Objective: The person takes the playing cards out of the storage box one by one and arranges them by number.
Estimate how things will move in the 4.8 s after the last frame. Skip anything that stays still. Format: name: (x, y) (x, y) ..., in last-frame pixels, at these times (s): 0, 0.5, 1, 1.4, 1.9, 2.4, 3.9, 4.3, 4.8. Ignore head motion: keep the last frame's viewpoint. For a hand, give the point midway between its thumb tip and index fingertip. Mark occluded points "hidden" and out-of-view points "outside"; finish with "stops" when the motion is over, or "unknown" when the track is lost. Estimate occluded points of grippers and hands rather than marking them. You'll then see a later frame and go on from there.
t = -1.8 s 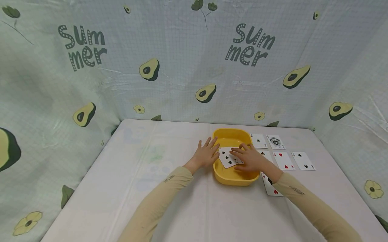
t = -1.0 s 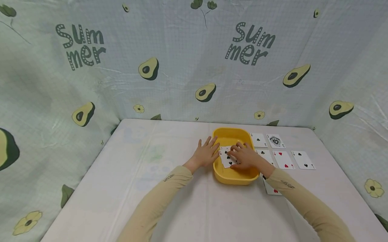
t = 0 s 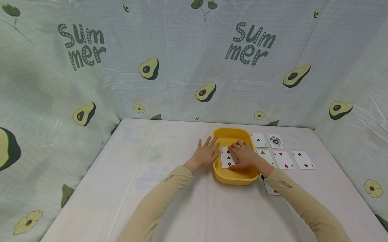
three of spades playing card: (229, 157) (232, 155) (238, 153) (248, 154) (262, 158) (274, 165) (293, 182) stops
right hand: (225, 158) (228, 156) (235, 153) (245, 155) (261, 160) (273, 167) (291, 182) stops

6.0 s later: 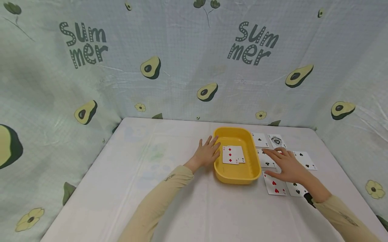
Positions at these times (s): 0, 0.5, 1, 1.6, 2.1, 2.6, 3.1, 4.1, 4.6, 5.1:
three of diamonds playing card: (230, 155) (230, 155) (230, 155) (230, 155) (230, 155) (230, 155) (230, 154) (237, 151) (244, 152) (257, 156)
right hand: (261, 161) (255, 153) (244, 150) (232, 153) (228, 154) (228, 155) (228, 155) (235, 151) (244, 153) (258, 157)

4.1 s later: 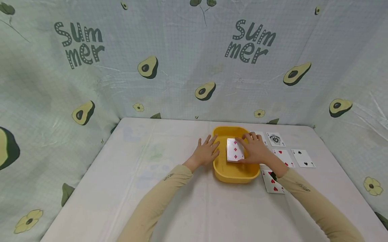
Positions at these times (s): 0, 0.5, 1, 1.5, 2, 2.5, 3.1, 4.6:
three of diamonds playing card: (235, 150) (242, 151) (255, 155) (271, 163) (290, 172) (309, 177) (319, 181) (316, 186)
right hand: (234, 150) (242, 152) (256, 156) (273, 164) (292, 174) (309, 179) (319, 180) (310, 175)

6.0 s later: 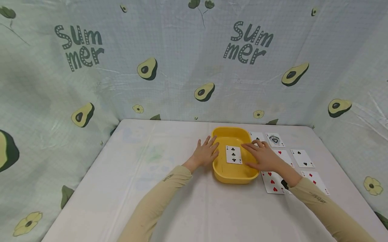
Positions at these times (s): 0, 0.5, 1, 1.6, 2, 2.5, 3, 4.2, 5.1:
three of clubs playing card: (233, 155) (233, 155) (233, 155) (233, 155) (233, 155) (233, 154) (234, 152) (262, 154) (299, 168)
right hand: (241, 155) (230, 155) (228, 154) (229, 154) (230, 155) (231, 155) (231, 152) (261, 154) (299, 168)

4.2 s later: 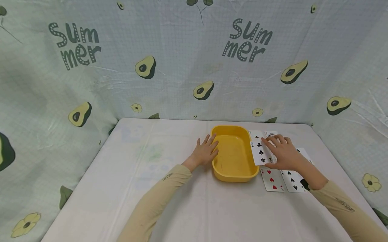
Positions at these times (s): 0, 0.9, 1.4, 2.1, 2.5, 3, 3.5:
three of clubs playing card: (261, 153) (298, 166) (315, 171) (332, 177) stops
right hand: (261, 153) (298, 166) (314, 170) (331, 176) (334, 176) stops

